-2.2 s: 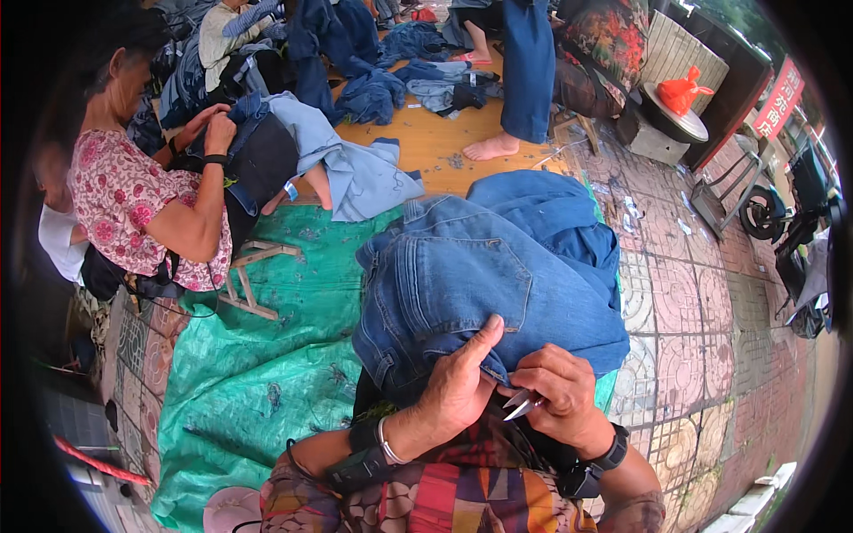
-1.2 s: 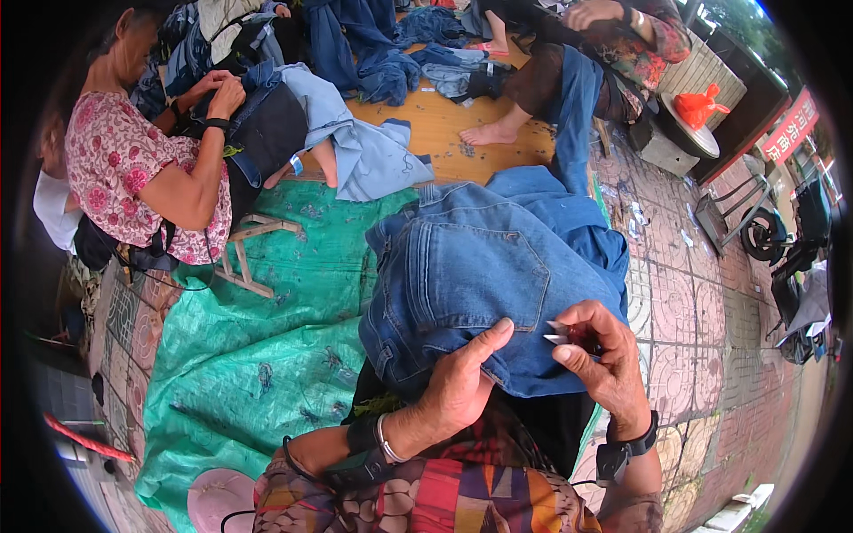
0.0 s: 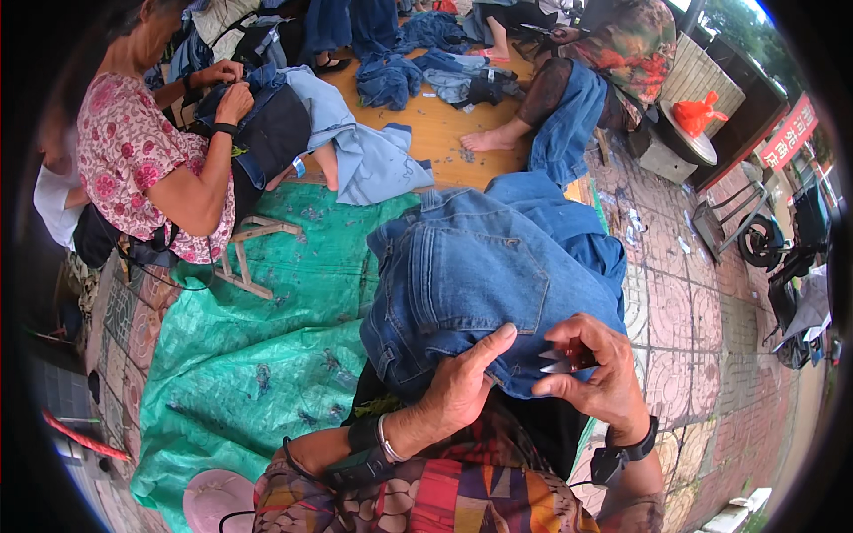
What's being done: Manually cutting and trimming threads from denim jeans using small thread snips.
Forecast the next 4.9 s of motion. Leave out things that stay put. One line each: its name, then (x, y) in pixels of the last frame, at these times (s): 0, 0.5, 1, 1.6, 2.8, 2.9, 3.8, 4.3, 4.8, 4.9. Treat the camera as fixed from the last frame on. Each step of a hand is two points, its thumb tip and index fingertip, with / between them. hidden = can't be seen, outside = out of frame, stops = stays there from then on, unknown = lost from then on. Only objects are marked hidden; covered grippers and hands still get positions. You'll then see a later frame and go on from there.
blue denim jeans: (496, 280) (482, 286) (472, 283) (474, 303) (484, 295) stops
small thread snips: (565, 357) (551, 384) (592, 368) (605, 385) (555, 352) (558, 351) (515, 390) (536, 359) (522, 370) (524, 364)
left hand: (488, 370)/(511, 326) (434, 416)/(446, 418) (387, 335)/(396, 328) (358, 372)/(371, 347) (444, 386)/(454, 359) (451, 388)/(466, 356) (459, 364)/(472, 338) (471, 370)/(471, 365) (470, 364)/(463, 367) (468, 364)/(461, 367)
right hand: (530, 391)/(549, 347) (544, 389)/(550, 357) (591, 365)/(597, 352) (609, 387)/(607, 374) (522, 360)/(529, 360) (526, 353)/(536, 357) (503, 383)/(490, 368) (506, 366)/(509, 350) (518, 392)/(524, 360) (522, 383)/(526, 357)

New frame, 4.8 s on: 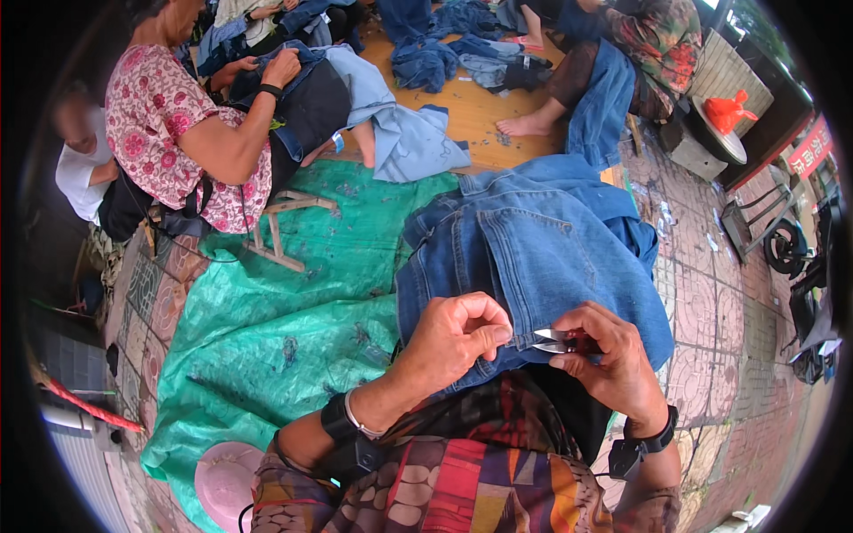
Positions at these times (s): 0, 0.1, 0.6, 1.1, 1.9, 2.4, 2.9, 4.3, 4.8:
small thread snips: (562, 342) (564, 337) (544, 339) (529, 340) (579, 353) (584, 405) (593, 401) (605, 326) (553, 366)
left hand: (512, 334)/(504, 337) (510, 334)/(503, 336) (507, 339)/(500, 342) (505, 337)/(500, 338) (347, 326)/(335, 340) (474, 376)/(473, 350) (513, 353)/(511, 351) (512, 317)/(506, 322) (509, 299)/(509, 311)
right hand: (557, 365)/(565, 332) (561, 356)/(567, 329) (544, 349)/(548, 332) (536, 355)/(538, 329) (551, 368)/(573, 339) (550, 427)/(572, 413) (558, 412)/(585, 399) (568, 333)/(577, 331) (541, 343)/(532, 325)

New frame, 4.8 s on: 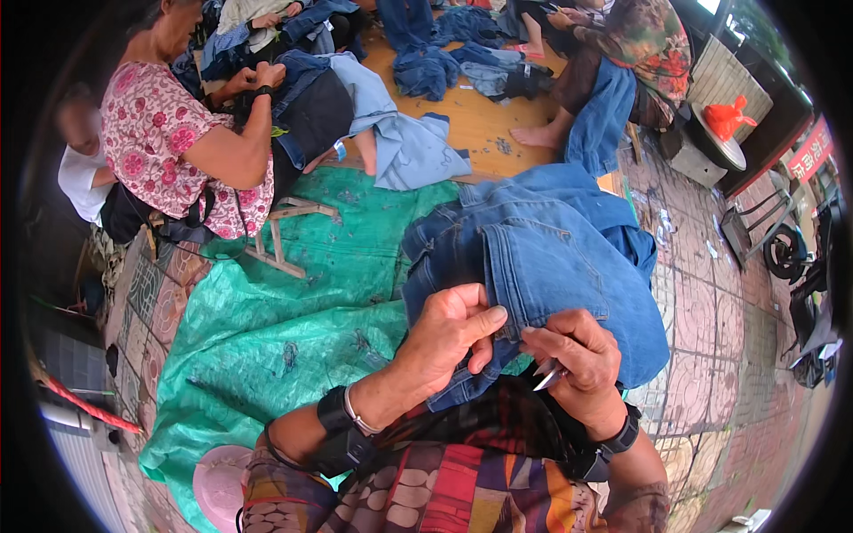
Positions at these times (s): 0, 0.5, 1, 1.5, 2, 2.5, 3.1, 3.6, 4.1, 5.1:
small thread snips: (550, 373) (582, 316) (565, 284) (559, 280) (573, 305) (539, 319) (569, 314) (524, 310) (542, 333) (515, 314)
left hand: (508, 307)/(507, 319) (526, 324)/(541, 294) (513, 316)/(527, 304) (523, 328)/(529, 313) (522, 306)/(521, 312) (525, 307)/(525, 315) (385, 270)/(391, 278) (388, 321)/(397, 308) (431, 341)/(427, 314) (439, 348)/(427, 325)
right hand: (539, 351)/(529, 333) (540, 312)/(552, 317) (536, 300)/(544, 313) (533, 294)/(534, 307) (569, 324)/(573, 304) (551, 332)/(557, 320) (567, 326)/(571, 306) (520, 327)/(520, 302) (502, 346)/(499, 316) (496, 320)/(493, 317)

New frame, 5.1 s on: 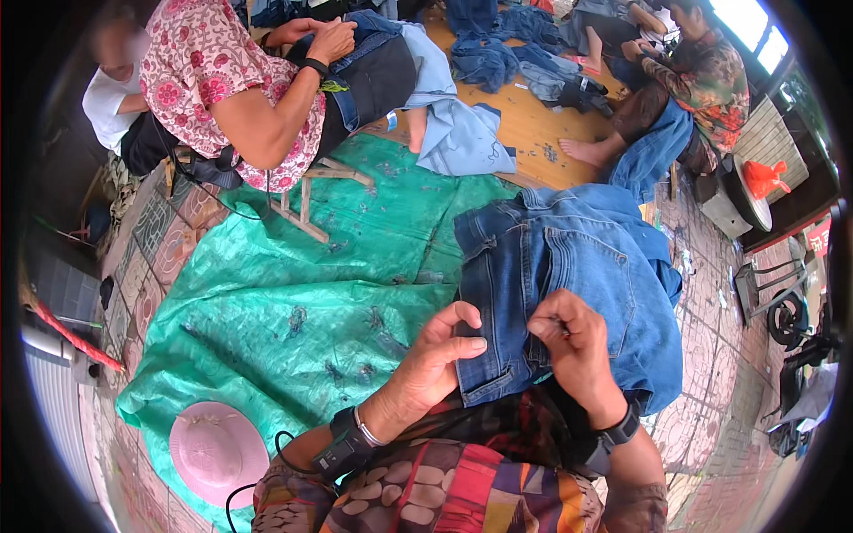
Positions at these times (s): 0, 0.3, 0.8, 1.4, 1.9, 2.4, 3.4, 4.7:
blue denim jeans: (566, 282) (564, 285) (563, 289) (568, 289) (561, 282) (564, 273) (566, 302) (554, 289)
small thread snips: (561, 326) (566, 357) (546, 371) (576, 397) (599, 286) (563, 287) (564, 395) (514, 334)
left hand: (482, 346)/(472, 321) (479, 344)/(470, 321) (485, 346)/(477, 319) (473, 341)/(471, 302) (452, 266)/(449, 237) (474, 261)/(457, 211) (483, 361)/(494, 303) (467, 336)/(463, 331)
right hand: (540, 328)/(541, 325) (536, 355)/(546, 335) (522, 366)/(537, 358) (552, 404)/(558, 394) (574, 295)/(600, 269) (550, 294)/(570, 263) (572, 396)/(568, 371) (517, 352)/(523, 323)

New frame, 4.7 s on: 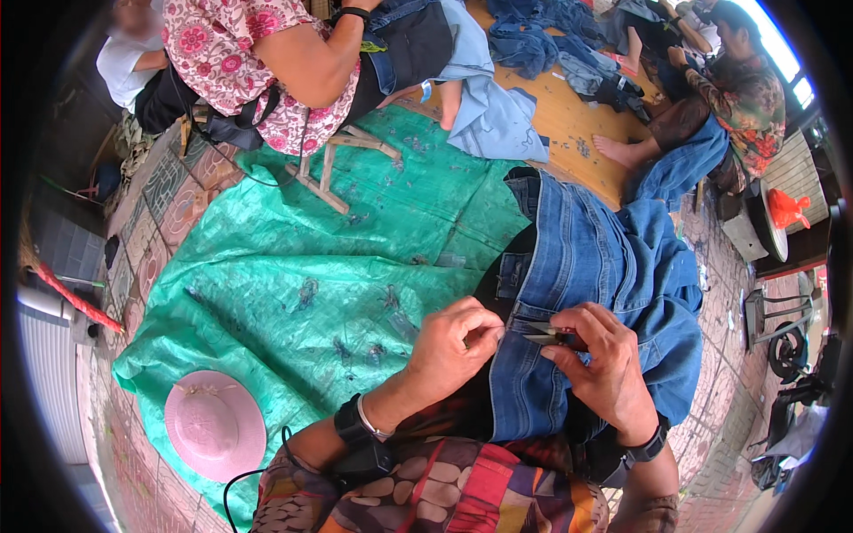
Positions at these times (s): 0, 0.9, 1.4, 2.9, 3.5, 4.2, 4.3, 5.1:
blue denim jeans: (592, 293) (593, 294) (603, 301) (614, 302) (610, 307) (614, 306) (615, 302) (596, 296)
small thread snips: (552, 337) (531, 331) (600, 339) (571, 338) (615, 345) (617, 321) (616, 313) (573, 341)
left hand: (500, 333)/(497, 327) (486, 324)/(487, 323) (525, 326)/(515, 285) (554, 319)/(542, 322) (432, 268)/(414, 273) (524, 295)/(502, 294) (524, 282)/(504, 285) (525, 342)/(533, 334)
right hand: (552, 355)/(563, 326) (543, 341)/(551, 330) (591, 349)/(608, 334) (572, 352)/(581, 338) (604, 355)/(617, 339) (609, 330)/(619, 320) (608, 325)/(617, 315) (558, 356)/(572, 329)

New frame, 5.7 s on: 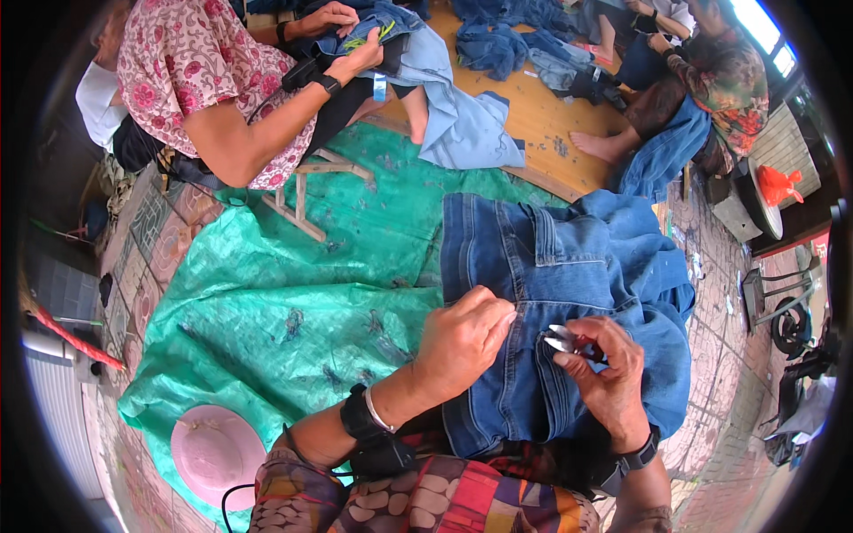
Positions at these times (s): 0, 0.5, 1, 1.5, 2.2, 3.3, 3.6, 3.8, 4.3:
blue denim jeans: (565, 304) (562, 296) (564, 294) (565, 298) (582, 321) (590, 310) (593, 311) stops
small thread snips: (568, 341) (549, 325) (540, 321) (549, 307) (557, 377) (543, 333) stops
left hand: (511, 319)/(509, 304) (511, 318)/(514, 306) (514, 315)/(510, 311) (489, 303)/(484, 304) (535, 339)/(544, 320) (520, 314)/(529, 308) stops
right hand: (552, 360)/(569, 334) (556, 338)/(562, 310) (552, 335)/(556, 315) (560, 325)/(565, 314) (547, 393)/(560, 373) (538, 349)/(552, 330) (537, 345)/(551, 330) (536, 345)/(551, 332) (532, 348)/(545, 338)

